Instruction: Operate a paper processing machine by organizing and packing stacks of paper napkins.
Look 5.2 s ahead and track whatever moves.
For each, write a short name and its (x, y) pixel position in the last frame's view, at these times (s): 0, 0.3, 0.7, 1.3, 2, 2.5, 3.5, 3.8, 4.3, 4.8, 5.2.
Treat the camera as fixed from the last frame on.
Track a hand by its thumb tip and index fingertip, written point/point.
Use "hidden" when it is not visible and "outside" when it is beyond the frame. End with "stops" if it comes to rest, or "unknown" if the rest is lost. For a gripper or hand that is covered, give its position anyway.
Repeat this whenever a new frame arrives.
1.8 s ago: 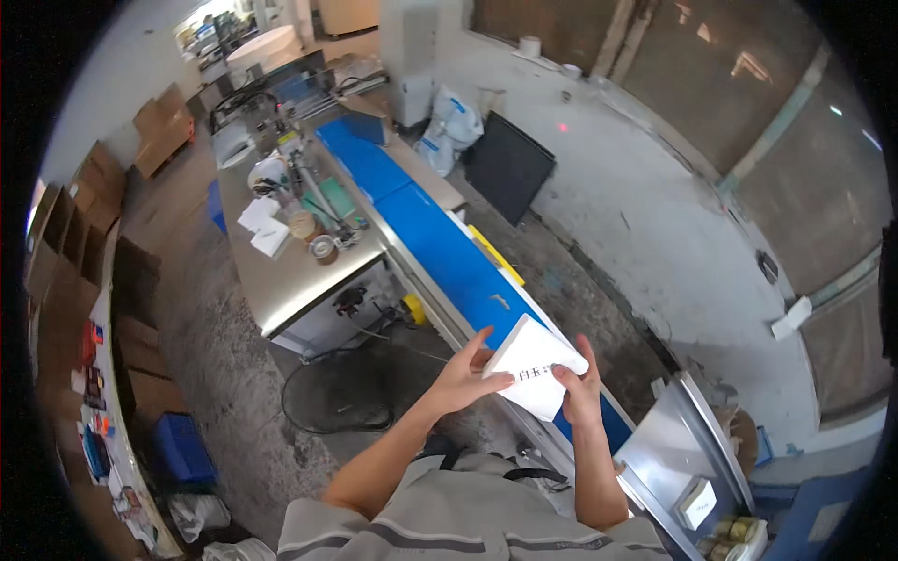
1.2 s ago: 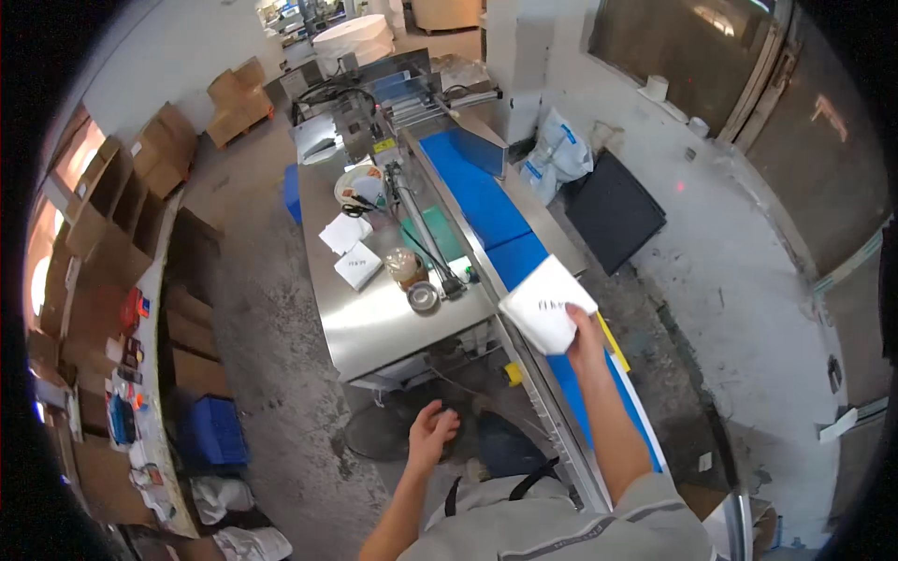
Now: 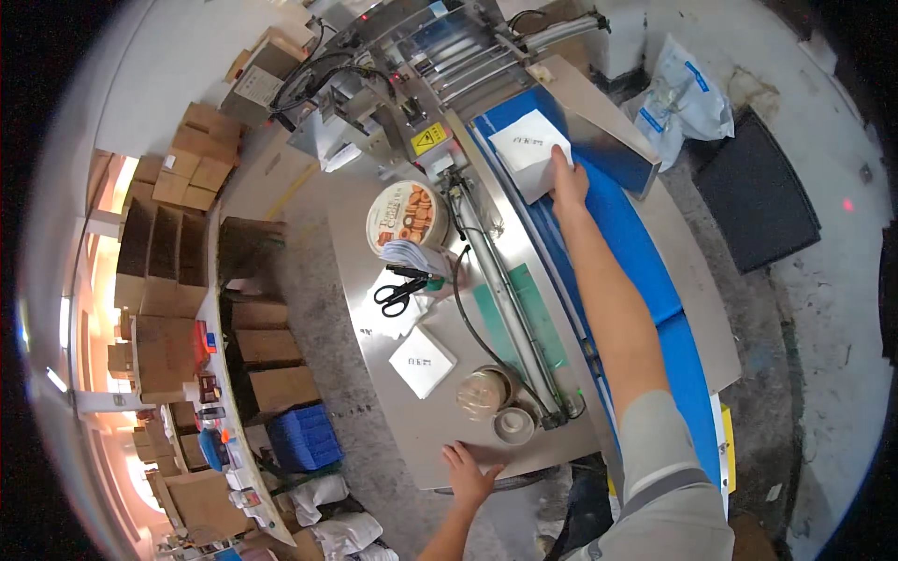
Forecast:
thin stack of printed white napkins: hidden hidden hidden hidden outside hidden (523, 523) (428, 407) (415, 362) stops
bunch of loose white napkins: (382, 311) (382, 311) (382, 311) (382, 311) (382, 311) (382, 311) (382, 311) (382, 311) (382, 311) (366, 298) (318, 479)
left hand: (505, 468)/(459, 445) (500, 464)/(452, 443) (474, 466)/(450, 449) outside unknown
right hand: (554, 150)/(577, 160) (583, 220)/(578, 213) (674, 448)/(673, 446) outside unknown

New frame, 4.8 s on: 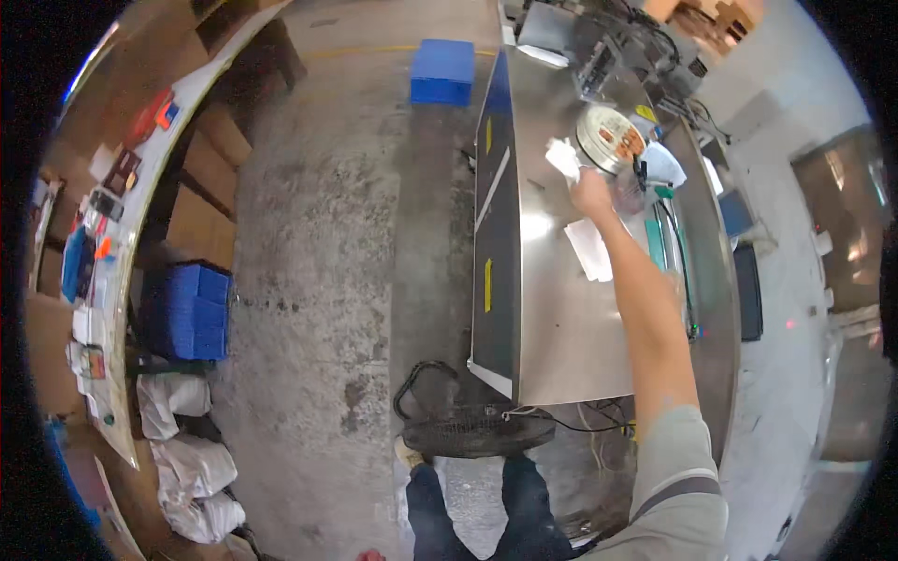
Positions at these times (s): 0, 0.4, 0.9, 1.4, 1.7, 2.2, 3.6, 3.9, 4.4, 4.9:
bunch of loose white napkins: (564, 160) (493, 323) (559, 466) outside outside outside outside hidden hidden hidden
left hand: (375, 550)/(385, 552) (421, 391)/(434, 362) (559, 477)/(548, 444) outside outside outside outside unknown
right hand: (578, 184)/(581, 179) (538, 354)/(530, 332) (564, 500)/(573, 463) outside outside outside outside outside outside unknown

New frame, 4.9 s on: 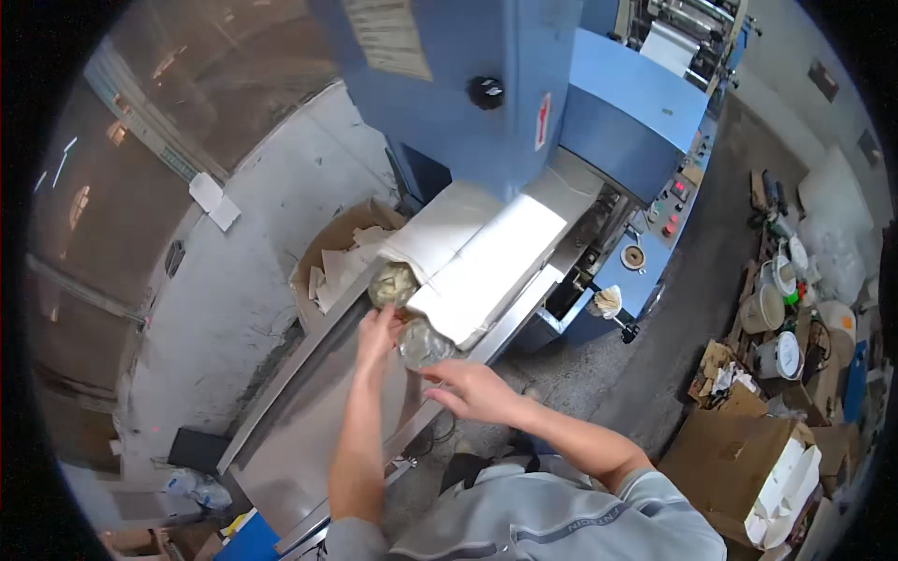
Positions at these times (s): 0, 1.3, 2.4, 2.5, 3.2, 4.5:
clear jar with silvery top: (425, 344) (419, 349) (574, 338) (573, 340) (492, 356) (447, 323)
stack of plain white napkins: hidden hidden (446, 297) (447, 298) (423, 340) (354, 376)
left hand: (394, 303)/(400, 308) (374, 351)/(375, 344) (477, 297)/(422, 292) (477, 296)/(423, 291) (416, 370)/(396, 347) (350, 416)/(349, 394)
right hand: (435, 393)/(430, 371) (426, 380)/(400, 355) (598, 295)/(558, 303) (596, 297)/(556, 306) (508, 314)/(478, 310) (388, 338)/(377, 310)

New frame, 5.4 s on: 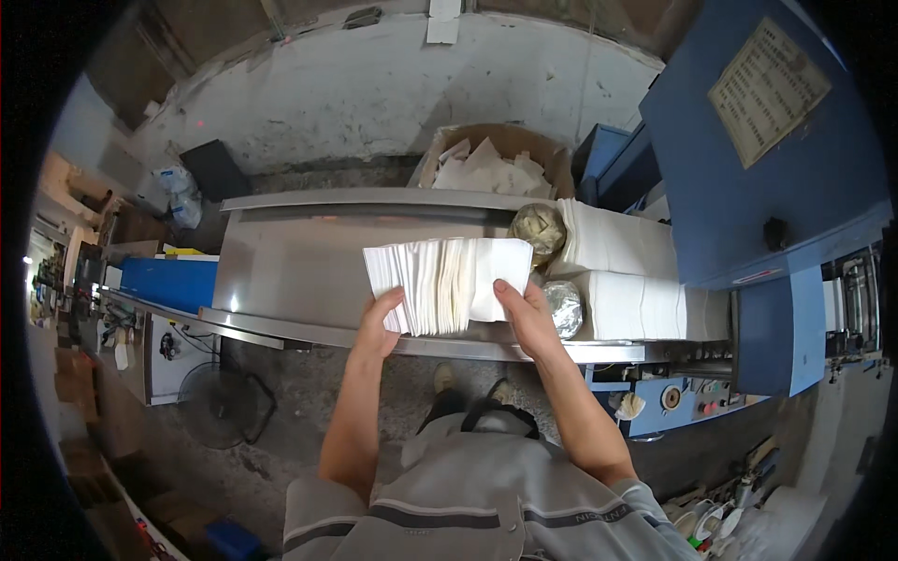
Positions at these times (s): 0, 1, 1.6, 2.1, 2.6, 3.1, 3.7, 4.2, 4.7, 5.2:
clear jar with yellowish contents: (537, 231) (537, 231) (537, 231) (537, 231) (537, 231) (527, 248) (506, 264) (500, 266) (499, 264) (548, 247)
stack of plain white napkins: (446, 285) (454, 283) (426, 187) hidden hidden hidden hidden hidden hidden hidden
small stack of plain white napkins: hidden hidden hidden hidden (573, 235) (568, 230) (546, 230) (498, 107) hidden hidden
left hand: (403, 293)/(413, 276) (455, 308)/(446, 283) (395, 198)/(398, 184) (456, 167)/(445, 161) (604, 233)/(566, 192) (591, 229)/(569, 211) (555, 212)/(542, 195) (465, 101)/(471, 86) (536, 197)/(525, 180) (614, 224)/(585, 195)
right hand: (501, 283)/(490, 276) (436, 360)/(460, 301) (496, 370)/(508, 333) (540, 376)/(553, 351) (478, 304)/(491, 270) (507, 245)/(520, 217) (493, 288)/(494, 257) (493, 305)/(509, 241) (493, 298)/(507, 239) (527, 257)/(542, 226)

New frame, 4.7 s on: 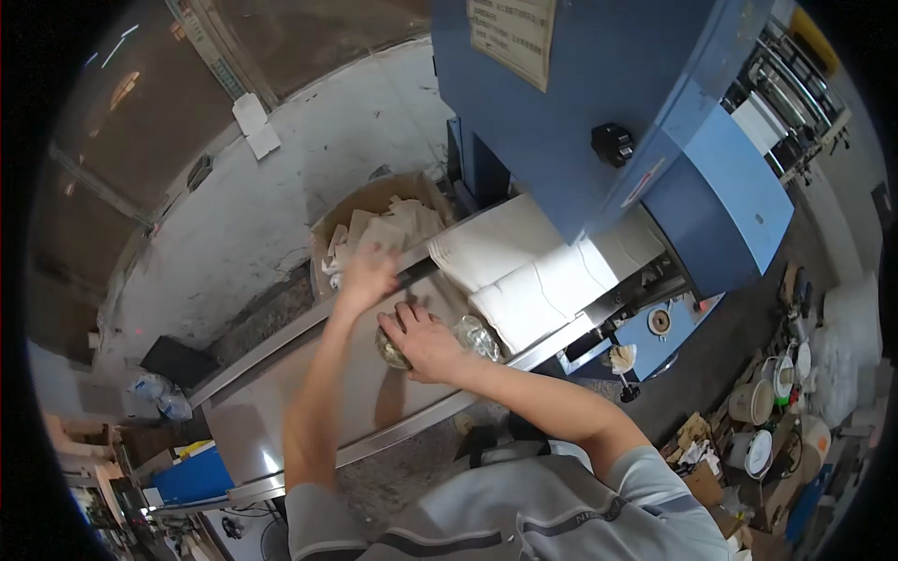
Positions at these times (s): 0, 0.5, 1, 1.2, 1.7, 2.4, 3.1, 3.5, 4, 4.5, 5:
clear jar with yellowish contents: (398, 342) (432, 296) (426, 289) stops
left hand: (396, 259)/(383, 246) (473, 236)/(438, 223) (438, 231)/(425, 225) (426, 245)/(419, 239) (421, 297)/(400, 291) (501, 425)/(499, 418) (505, 502)/(502, 494) (517, 537)/(501, 520) (514, 521)/(504, 510) (514, 522)/(505, 512) (542, 509)/(532, 507)
right hand: (417, 369)/(392, 316) (421, 317)/(415, 283) (558, 324)/(529, 304) (550, 334)/(526, 311) (545, 361)/(538, 362) (566, 416)/(556, 415) (542, 511)/(539, 499) (611, 432)/(614, 422) (546, 453)/(548, 444) (541, 474)/(542, 470) (617, 505)/(611, 507)

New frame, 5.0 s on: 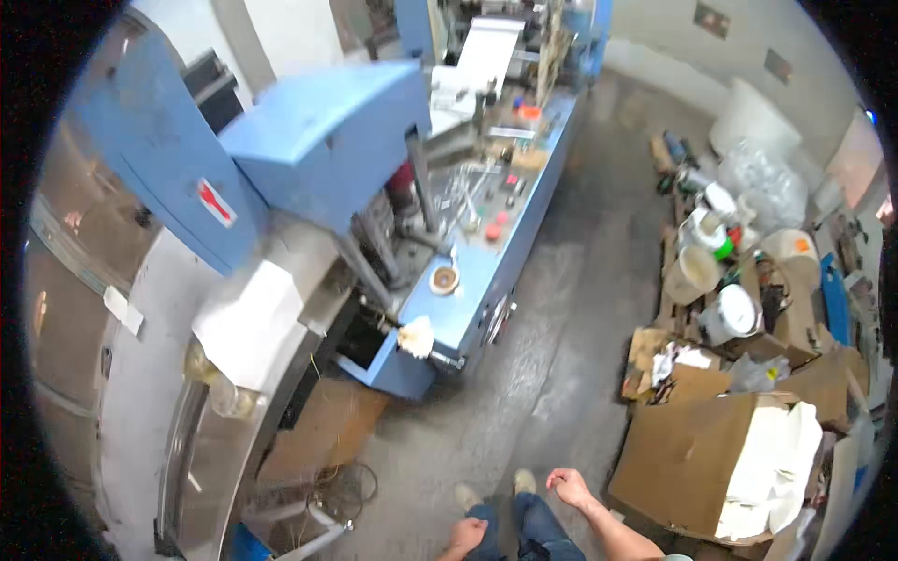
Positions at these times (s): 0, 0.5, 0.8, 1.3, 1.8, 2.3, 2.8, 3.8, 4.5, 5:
clear jar with silvery top: (234, 398) (234, 398) (234, 398) (234, 398) (234, 398) (235, 400) (230, 375) (259, 400) (246, 378) (247, 369)
stack of plain white napkins: hidden hidden hidden hidden hidden hidden (241, 357) (230, 428) (224, 447) (222, 423)
left hand: (491, 523)/(483, 526) (452, 493)/(450, 495) (408, 491)/(414, 494) (205, 414)/(209, 413) (203, 381)/(220, 380) (220, 434)/(226, 431) (247, 347)/(237, 358) (226, 455)/(207, 439) (217, 473)/(211, 451) (206, 429)/(217, 432)
right hand: (557, 482)/(551, 488) (496, 481)/(489, 486) (485, 488)/(478, 495) (390, 446)/(389, 453) (236, 437)/(210, 420) (251, 407)/(223, 397) (239, 378)/(242, 327) (245, 372)/(263, 352) (251, 389)/(235, 341) (211, 390)/(230, 409)

